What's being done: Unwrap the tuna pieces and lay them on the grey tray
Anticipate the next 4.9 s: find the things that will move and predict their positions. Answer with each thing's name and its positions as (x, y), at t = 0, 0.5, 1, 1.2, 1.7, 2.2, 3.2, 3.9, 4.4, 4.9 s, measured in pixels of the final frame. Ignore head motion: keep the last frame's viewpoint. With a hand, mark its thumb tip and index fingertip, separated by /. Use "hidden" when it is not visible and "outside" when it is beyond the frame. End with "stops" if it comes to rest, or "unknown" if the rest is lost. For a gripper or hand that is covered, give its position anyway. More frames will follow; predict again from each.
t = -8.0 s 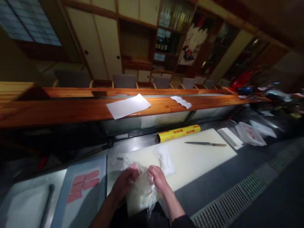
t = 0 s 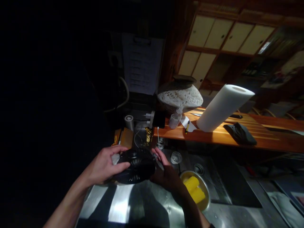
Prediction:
small black electric fan: (136, 165) (240, 219) outside hidden outside outside outside outside outside outside
left hand: (128, 162)/(129, 154) (239, 214)/(261, 220) unknown
right hand: (151, 179)/(156, 150) outside unknown

